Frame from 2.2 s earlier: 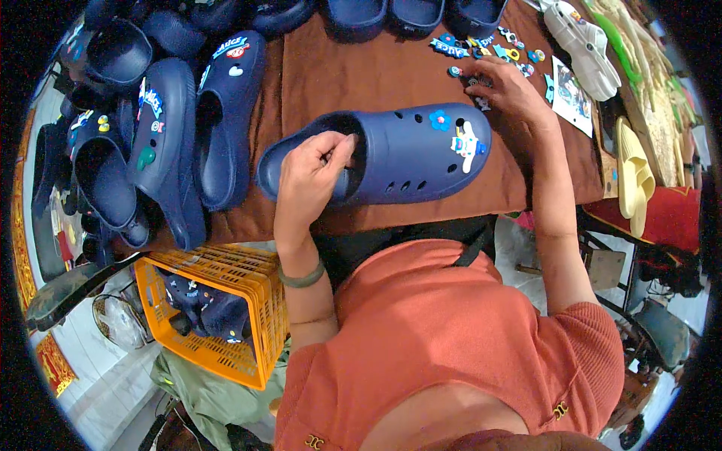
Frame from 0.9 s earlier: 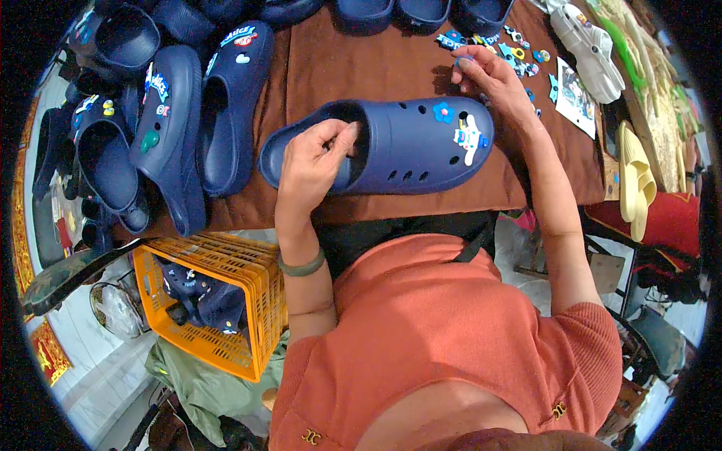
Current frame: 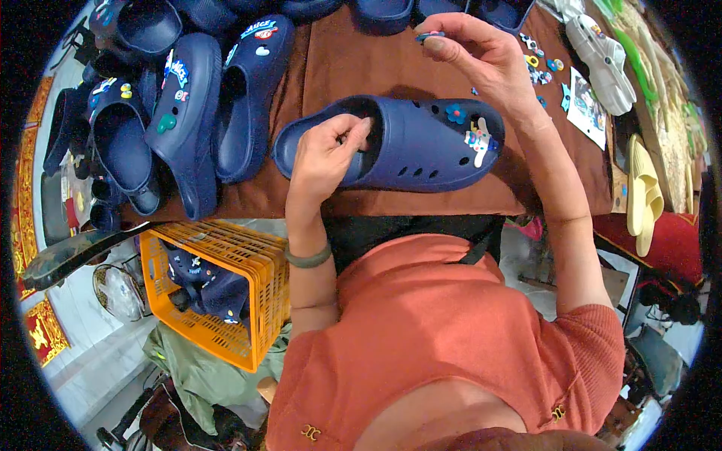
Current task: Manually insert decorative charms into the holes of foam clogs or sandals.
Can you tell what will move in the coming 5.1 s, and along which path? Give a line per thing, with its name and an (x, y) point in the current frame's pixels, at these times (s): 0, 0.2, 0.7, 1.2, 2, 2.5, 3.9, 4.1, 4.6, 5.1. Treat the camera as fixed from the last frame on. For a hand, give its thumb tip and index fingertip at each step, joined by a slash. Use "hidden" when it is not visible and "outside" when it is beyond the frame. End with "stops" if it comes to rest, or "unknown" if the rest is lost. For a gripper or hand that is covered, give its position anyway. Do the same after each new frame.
navy blue foam clog: (389, 144) (388, 144) (388, 144) (388, 147) (385, 143) (382, 144) (367, 100) stops
small pink and blue charm: (429, 37) (428, 50) (427, 47) (420, 90) (418, 96) (416, 101) (366, 57) (363, 55) stops
left hand: (366, 122)/(363, 135) (364, 124)/(361, 135) (365, 122)/(362, 135) (366, 123)/(361, 137) (365, 122)/(360, 135) (370, 124)/(365, 135) (404, 122)/(379, 128) (405, 120)/(379, 126) (407, 118)/(378, 128) (402, 134)/(377, 123)
right hand: (428, 44)/(417, 29) (428, 56)/(416, 44) (432, 55)/(423, 46) (430, 91)/(424, 79) (431, 102)/(428, 92) (431, 113)/(427, 103) (486, 75)/(490, 61) (501, 74)/(500, 61) (503, 57)/(504, 53) (442, 100)/(437, 91)

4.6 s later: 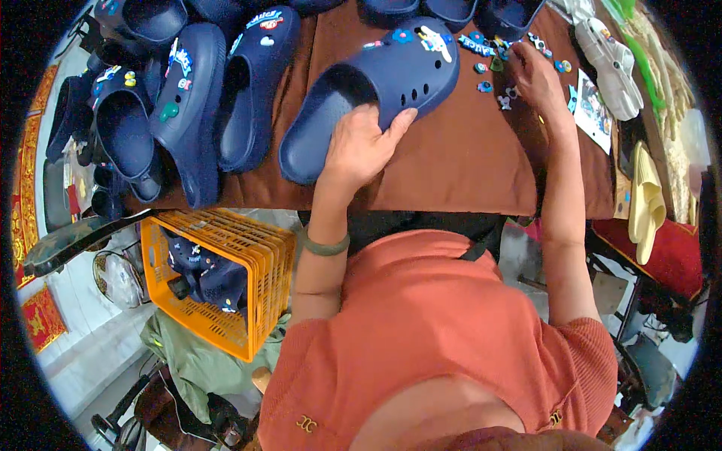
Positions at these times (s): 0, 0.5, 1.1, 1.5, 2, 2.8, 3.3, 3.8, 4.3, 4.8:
navy blue foam clog: (369, 94) (369, 93) (383, 102) (383, 102) (380, 103) (380, 102) (391, 99) (388, 101) stops
small pink and blue charm: (372, 45) (370, 44) (397, 51) stops
white mouse-head charm: hidden (441, 96) (415, 120) (416, 118) (418, 108) (418, 109) stops
lollipop charm with pink bow: hidden hidden hidden hidden hidden hidden hidden (488, 68) (450, 85) (440, 104)
left hand: (412, 112)/(382, 121) (406, 129)/(382, 116) (413, 143)/(386, 132) (419, 141)/(402, 128) (416, 128)/(401, 124) (417, 136)/(399, 126) (415, 129)/(387, 137) (416, 130)/(398, 132) stops
right hand: (512, 56)/(513, 53) (448, 96)/(443, 87) (425, 119)/(426, 109) (419, 119)/(435, 112) (422, 105)/(434, 130) (418, 114)/(436, 128) (507, 66)/(510, 72) (489, 84)/(491, 67) (454, 95)/(450, 79) (449, 117)/(448, 103)

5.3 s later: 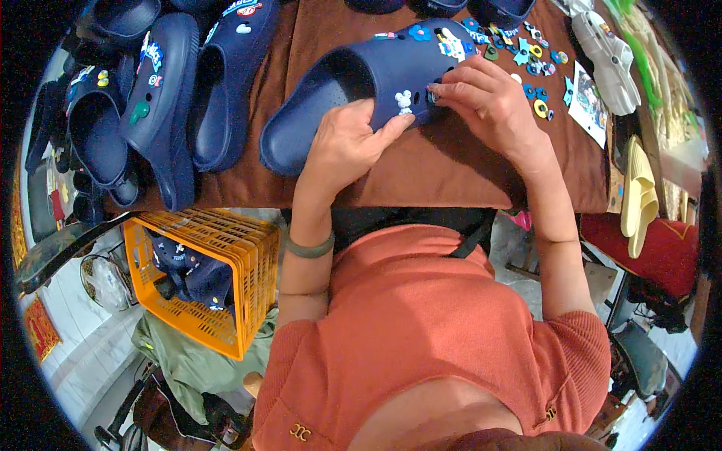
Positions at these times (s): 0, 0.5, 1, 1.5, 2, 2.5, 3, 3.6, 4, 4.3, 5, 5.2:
left hand: (406, 120)/(388, 118) (405, 120)/(378, 123) (408, 130)/(376, 127) (407, 128)/(379, 123) (404, 117)/(389, 108) (421, 115)/(424, 91) (419, 111)/(419, 99) (415, 119)/(411, 92) stops
right hand: (451, 101)/(440, 88) (458, 118)/(434, 90) (464, 135)/(428, 92) (469, 132)/(429, 94) (448, 113)/(430, 83) (443, 89)/(443, 74) (440, 83)/(442, 65) (471, 51)/(471, 46) (508, 60)/(510, 59) (504, 76)/(494, 64) (497, 99)/(495, 82) (495, 98)/(492, 83)

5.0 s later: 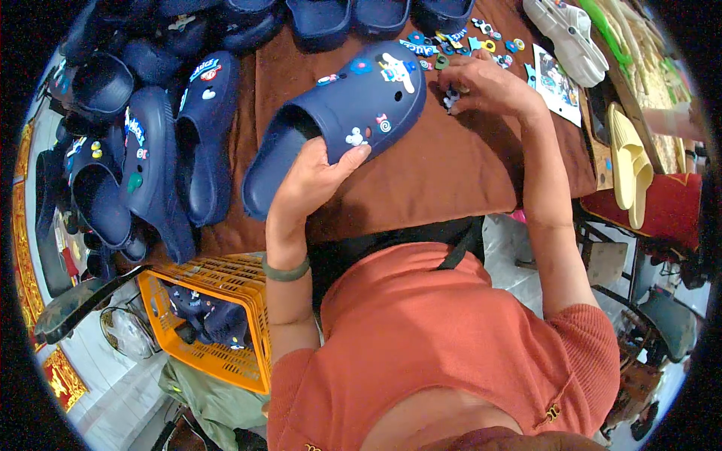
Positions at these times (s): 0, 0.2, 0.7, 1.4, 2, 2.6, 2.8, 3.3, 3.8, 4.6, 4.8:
small white cartoon figure charm: (450, 101) (451, 100) (398, 88) (396, 95) (399, 95) (395, 88) (396, 103) (397, 102) (397, 96) (390, 98) (387, 99)
right hand: (460, 106)/(453, 90) (456, 106)/(450, 92) (412, 89)/(411, 79) (421, 100)/(411, 92) (412, 104)/(408, 85) (409, 89)/(411, 77) (412, 112)/(407, 99) (414, 109)/(405, 95) (408, 99)/(402, 88) (400, 103)/(394, 88) (397, 104)/(393, 86)

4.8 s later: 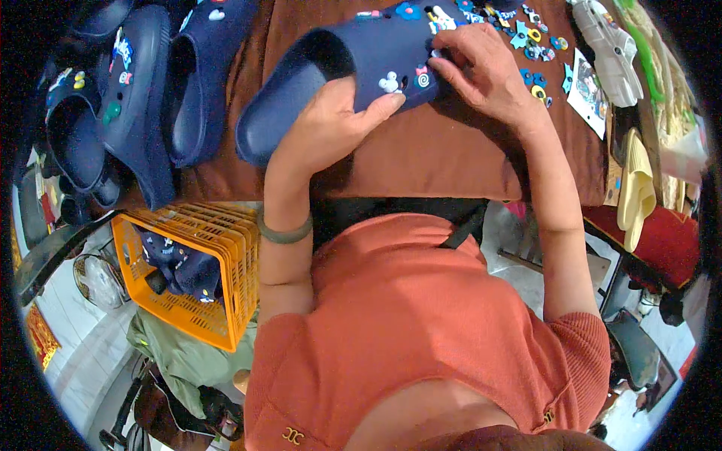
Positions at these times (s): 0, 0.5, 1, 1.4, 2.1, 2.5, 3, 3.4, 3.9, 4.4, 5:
small white cartoon figure charm: (435, 53) (438, 53) (437, 53) (437, 52) (436, 50) (441, 52) (451, 38) (457, 34) (464, 24) (444, 45) (444, 45)
right hand: (436, 63)/(438, 44) (437, 64)/(440, 45) (438, 62)/(440, 47) (438, 61)/(439, 46) (438, 59)/(438, 44) (442, 60)/(441, 43) (454, 42)/(454, 31) (466, 32)/(460, 24) (467, 25)/(463, 28) (451, 49)/(450, 36) (452, 49)/(455, 37)

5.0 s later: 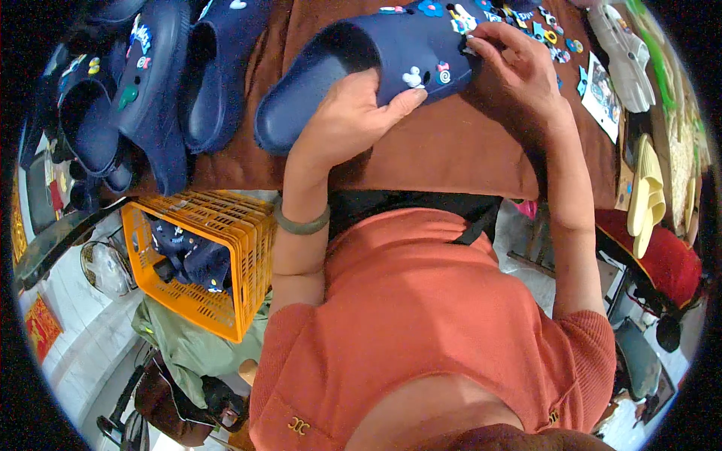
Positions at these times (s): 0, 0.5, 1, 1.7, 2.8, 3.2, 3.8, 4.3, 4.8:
navy blue foam clog: (372, 68) (373, 68) (378, 67) (376, 66) (381, 63) (384, 62) (378, 64) (375, 71) (389, 61)
small white cartoon figure charm: (467, 44) (480, 31) (476, 34) (472, 36) (472, 57) (467, 57) (483, 41) hidden hidden
left hand: (420, 97)/(412, 79) (423, 96)/(416, 78) (420, 96)/(413, 76) (421, 95)/(413, 66) (422, 101)/(402, 94) (427, 111)/(394, 110) (416, 113)/(400, 108) (430, 94)/(402, 95) (416, 94)/(404, 74)
right hand: (474, 48)/(477, 37) (486, 31)/(485, 27) (481, 39)/(481, 27) (477, 40)/(476, 27) (477, 60)/(483, 51) (473, 63)/(479, 55) (497, 41)/(493, 31) (522, 22)/(522, 20) (503, 22)/(512, 15)

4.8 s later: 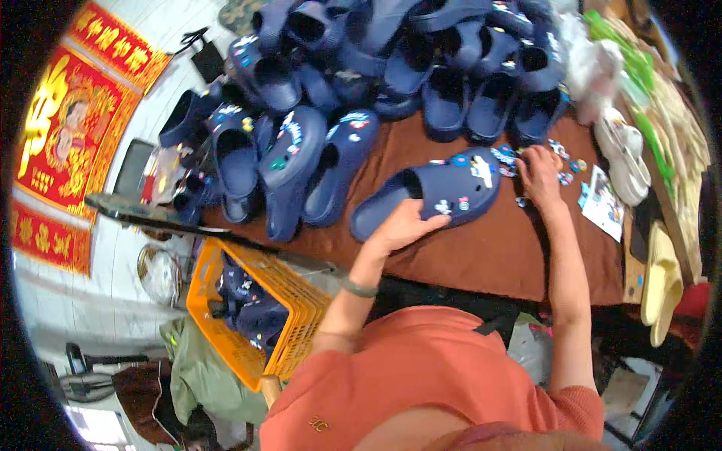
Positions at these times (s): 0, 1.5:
navy blue foam clog: (429, 195) (400, 180)
small pink and blue charm: (438, 162) (410, 148)
white mouse-head charm: (442, 206) (419, 192)
lollipop charm with pink bow: (464, 204) (439, 188)
left hand: (448, 219)/(445, 206) (168, 417)/(136, 393)

